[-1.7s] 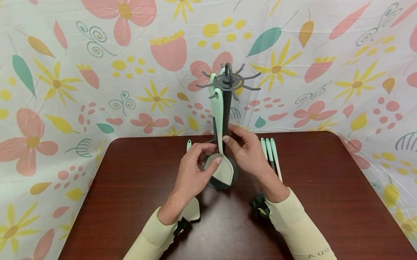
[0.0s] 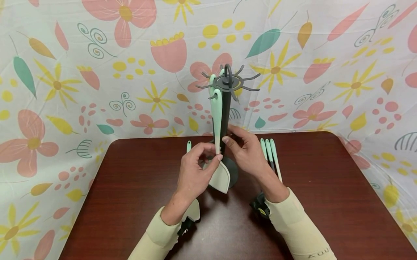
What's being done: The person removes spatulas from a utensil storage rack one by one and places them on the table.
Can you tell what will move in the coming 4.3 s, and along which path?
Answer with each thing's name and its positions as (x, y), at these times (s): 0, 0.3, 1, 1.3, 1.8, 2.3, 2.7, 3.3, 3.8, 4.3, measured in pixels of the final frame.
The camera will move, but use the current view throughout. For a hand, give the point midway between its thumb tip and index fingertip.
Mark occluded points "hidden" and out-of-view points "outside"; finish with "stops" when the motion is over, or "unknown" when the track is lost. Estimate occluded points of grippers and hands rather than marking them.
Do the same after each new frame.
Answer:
white spatula with mint handle: (218, 143) (217, 143) (216, 143) (216, 143) (215, 144) (212, 144) (211, 144) (204, 147) (197, 151) (192, 155)
left hand: (228, 153) (227, 153) (226, 153) (226, 154) (225, 154) (223, 155) (222, 155) (215, 158) (209, 159) (202, 160)

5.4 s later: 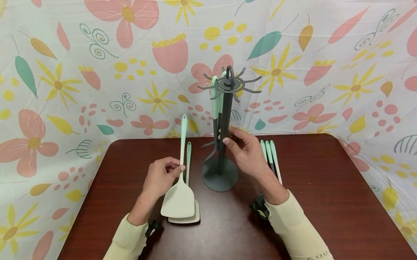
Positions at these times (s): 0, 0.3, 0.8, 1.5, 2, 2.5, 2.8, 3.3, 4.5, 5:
white spatula with mint handle: (181, 170) (181, 173) (181, 178) (181, 182) (183, 184) stops
left hand: (191, 167) (189, 170) (189, 173) (190, 177) stops

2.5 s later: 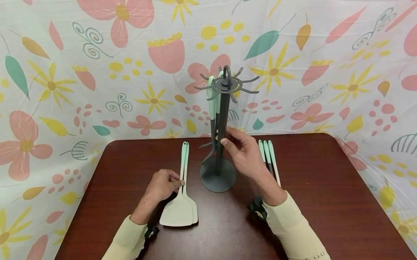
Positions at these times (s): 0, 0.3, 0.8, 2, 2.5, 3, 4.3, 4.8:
left hand: (189, 182) (189, 182) (189, 182) (189, 182) (188, 180) (191, 173) (200, 162) (203, 158)

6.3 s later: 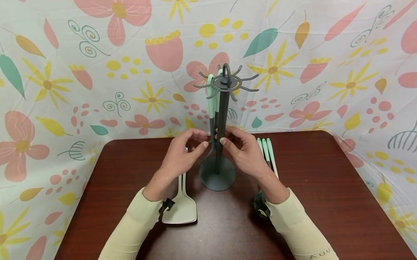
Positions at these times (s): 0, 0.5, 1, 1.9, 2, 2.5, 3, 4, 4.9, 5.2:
dark gray spatula with mint handle: (212, 130) (212, 130) (212, 131) (210, 130) (209, 130) (208, 130) (207, 129) (202, 130) (194, 135) (192, 137)
left hand: (214, 139) (218, 139) (219, 139) (219, 140) (218, 140) (217, 139) (216, 139) (211, 140) (202, 145) (201, 148)

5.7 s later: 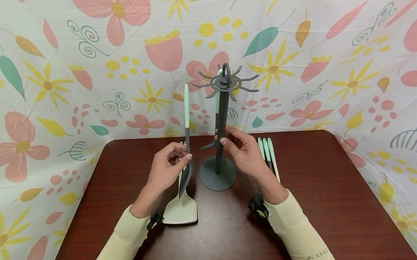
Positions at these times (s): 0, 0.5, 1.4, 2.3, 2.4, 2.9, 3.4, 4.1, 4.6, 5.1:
dark gray spatula with mint handle: (188, 144) (186, 150) (181, 163) (176, 173) (175, 174) (175, 178) (175, 181) stops
left hand: (197, 154) (195, 160) (188, 169) (183, 176) (183, 177) (182, 179) (182, 181) stops

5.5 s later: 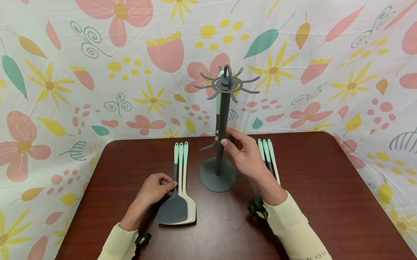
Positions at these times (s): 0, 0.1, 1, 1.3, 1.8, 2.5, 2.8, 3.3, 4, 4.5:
left hand: (181, 184) (180, 184) (185, 174) (189, 169) (196, 159) (203, 150) (207, 145) (215, 135) (221, 128) (224, 129)

